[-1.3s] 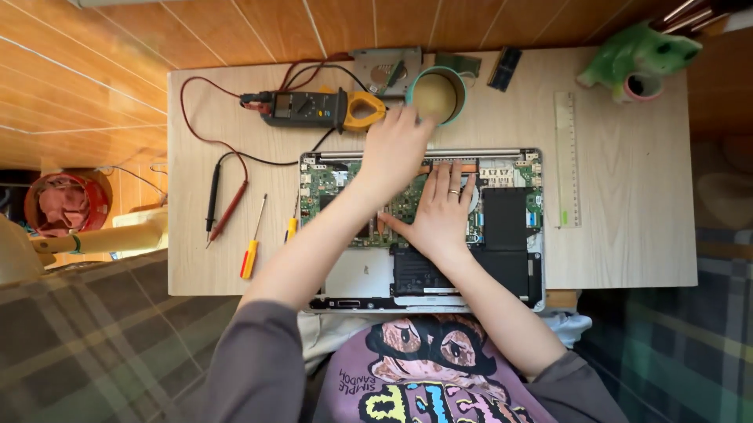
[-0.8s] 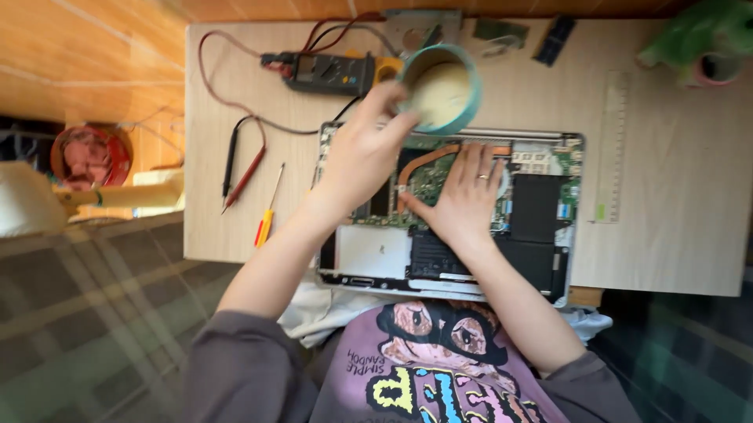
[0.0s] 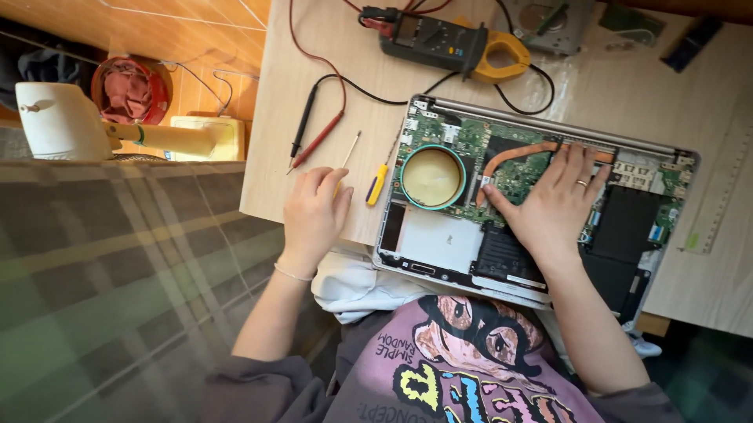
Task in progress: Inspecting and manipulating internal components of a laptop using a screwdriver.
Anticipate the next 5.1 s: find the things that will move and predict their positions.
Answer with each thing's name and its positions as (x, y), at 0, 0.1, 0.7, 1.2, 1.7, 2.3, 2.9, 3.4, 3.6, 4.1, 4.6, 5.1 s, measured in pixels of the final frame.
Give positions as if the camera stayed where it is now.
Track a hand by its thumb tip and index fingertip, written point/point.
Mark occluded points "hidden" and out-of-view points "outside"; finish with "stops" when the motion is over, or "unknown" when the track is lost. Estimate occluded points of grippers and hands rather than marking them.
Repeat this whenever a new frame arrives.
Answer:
round teal tin: (433, 177) (433, 177) (436, 176) (448, 190) (439, 173) (439, 173) (437, 172) (357, 140) stops
yellow and red screwdriver: (342, 172) (342, 172) (342, 172) (342, 172) (335, 172) (326, 173) (410, 152) (323, 128) (294, 128) (319, 154) (313, 154) (393, 185)
left hand: (349, 192)/(346, 173) (350, 195)/(344, 177) (411, 211)/(416, 201) (408, 223)/(424, 212) (380, 184)/(391, 160) (326, 190)/(317, 167) (413, 160)/(408, 151) (329, 129)/(320, 127) (296, 144)/(279, 132) (321, 159)/(309, 151) (312, 159)/(301, 152) (378, 190)/(374, 177)

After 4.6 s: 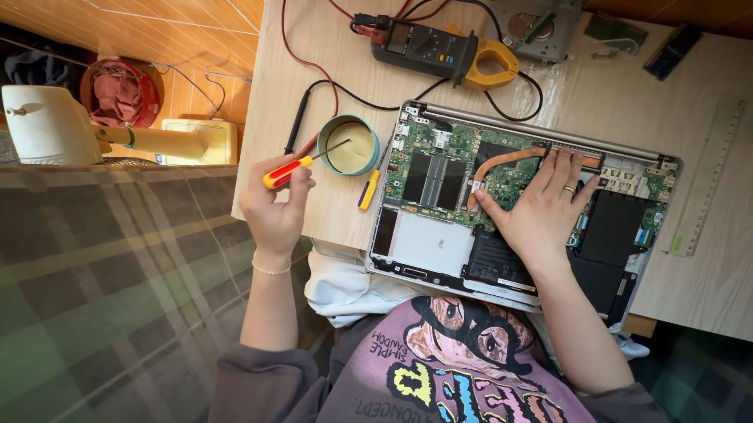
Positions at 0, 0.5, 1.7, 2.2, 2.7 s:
yellow and red screwdriver: (305, 162) (391, 191) (416, 192) stops
left hand: (304, 168)/(293, 161) (371, 198)/(367, 185) (404, 203)/(400, 192) stops

